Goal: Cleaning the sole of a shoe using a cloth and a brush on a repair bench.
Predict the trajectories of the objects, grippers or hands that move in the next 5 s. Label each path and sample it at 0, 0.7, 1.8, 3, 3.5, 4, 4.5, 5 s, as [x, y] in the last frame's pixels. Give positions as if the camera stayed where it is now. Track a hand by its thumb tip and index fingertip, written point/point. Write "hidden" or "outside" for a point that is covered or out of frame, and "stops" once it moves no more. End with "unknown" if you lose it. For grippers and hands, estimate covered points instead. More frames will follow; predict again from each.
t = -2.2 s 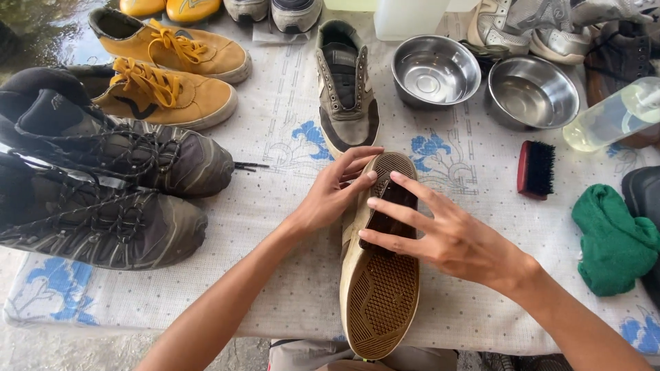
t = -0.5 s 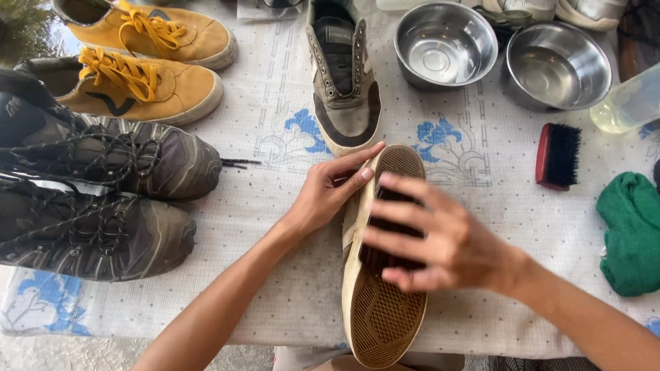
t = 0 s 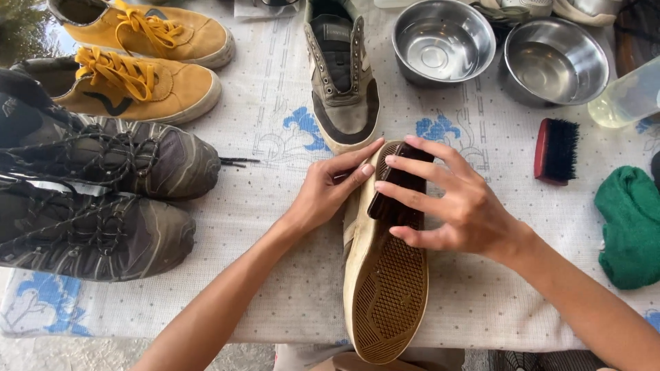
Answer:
sneaker with brown tread sole: [388, 254] [386, 251] [381, 212] [378, 209] [380, 210] stops
dark brown scrub brush: [400, 185] [399, 187] [429, 160] [424, 161] [407, 184] [415, 186] [447, 152] [449, 154]
left hand: [374, 169]/[383, 142] [355, 193]/[381, 137] [370, 238]/[370, 136] [369, 233]/[378, 148] [367, 234]/[373, 150] [367, 233]/[374, 150] [368, 235]/[377, 150] [369, 233]/[385, 165]
right hand: [390, 231]/[382, 188] [397, 239]/[373, 196] [408, 204]/[411, 157] [400, 203]/[399, 159] [388, 222]/[386, 180] [402, 227]/[397, 187] [423, 195]/[426, 150] [430, 194]/[432, 153]

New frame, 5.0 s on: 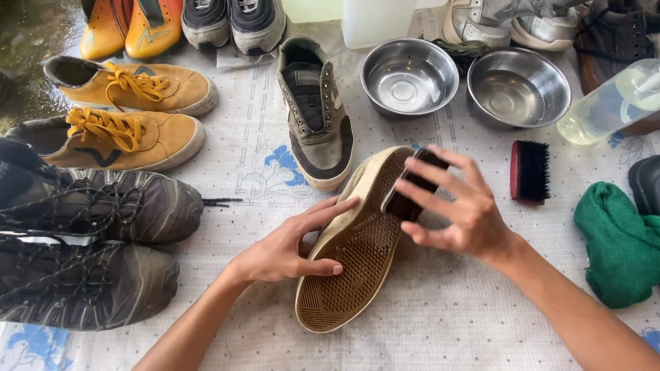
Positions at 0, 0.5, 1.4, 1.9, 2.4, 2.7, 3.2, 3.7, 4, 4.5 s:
dark brown scrub brush: [416, 185] [398, 222] [415, 191] [398, 224] [393, 241] [395, 237] [399, 229] [420, 202] [409, 214] [417, 199]
right hand: [401, 224]/[399, 185] [398, 271]/[382, 228] [401, 233]/[398, 190] [393, 268]/[381, 229] [389, 287]/[377, 247] [392, 287]/[377, 242] [394, 275]/[381, 233] [403, 243]/[400, 203] [395, 254]/[390, 218] [398, 238]/[397, 199]

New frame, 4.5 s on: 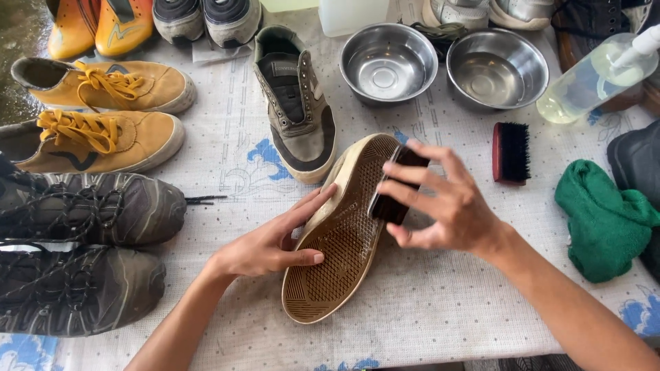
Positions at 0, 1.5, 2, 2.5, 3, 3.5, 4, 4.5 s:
dark brown scrub brush: [399, 185] [384, 203] [382, 217] [397, 180] [384, 160] [370, 170] [362, 177] [358, 177]
right hand: [383, 226]/[379, 187] [374, 243]/[365, 206] [380, 264]/[366, 224] [380, 217]/[379, 175] [363, 193]/[369, 151] [349, 205]/[349, 162] [344, 215]/[339, 173] [340, 218]/[335, 176]

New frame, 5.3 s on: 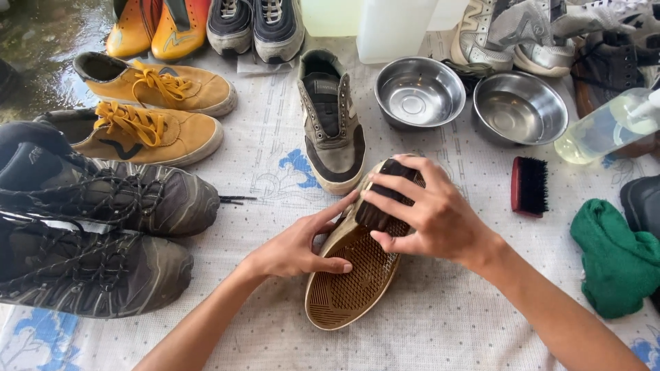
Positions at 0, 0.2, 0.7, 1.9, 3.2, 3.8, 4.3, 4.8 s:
dark brown scrub brush: [388, 196] [400, 178] [409, 176] [392, 215] [407, 191] [405, 189] [424, 155] [401, 172]
right hand: [370, 233]/[366, 195] [374, 206]/[376, 169] [388, 210]/[392, 168] [377, 254]/[371, 214] [396, 229]/[388, 192] [387, 222]/[384, 184] [400, 184]/[405, 146] [385, 202]/[378, 173]

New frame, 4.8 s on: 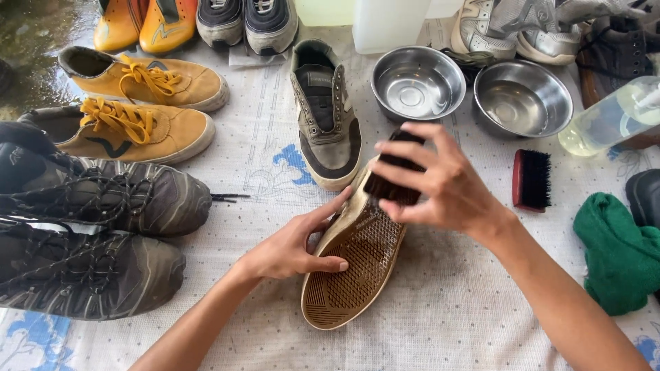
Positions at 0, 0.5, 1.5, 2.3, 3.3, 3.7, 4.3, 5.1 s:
dark brown scrub brush: [397, 168] [399, 167] [404, 152] [405, 156] [406, 158] [420, 138] [417, 161] [417, 155]
right hand: [380, 199]/[372, 169] [383, 203]/[376, 164] [384, 184]/[383, 151] [388, 187]/[384, 150] [385, 181]/[390, 146] [401, 154]/[411, 128] [397, 193]/[399, 157] [395, 174]/[404, 146]

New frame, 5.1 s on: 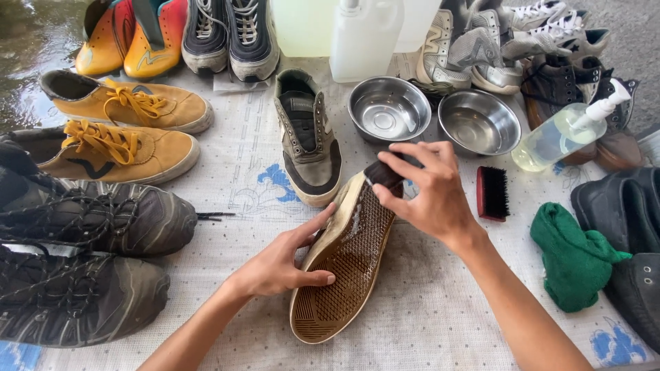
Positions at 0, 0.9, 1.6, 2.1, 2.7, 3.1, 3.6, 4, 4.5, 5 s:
dark brown scrub brush: [393, 169] [394, 180] [393, 175] [392, 181] [376, 203] [381, 197] [379, 204] [398, 170] [408, 161] [404, 179]
right hand: [374, 187]/[381, 161] [377, 210]/[373, 178] [375, 205]/[371, 173] [373, 210]/[370, 178] [357, 239]/[356, 205] [359, 226]/[358, 193] [367, 240]/[361, 208] [379, 191]/[383, 159] [389, 171]/[399, 148] [396, 211]/[391, 180]

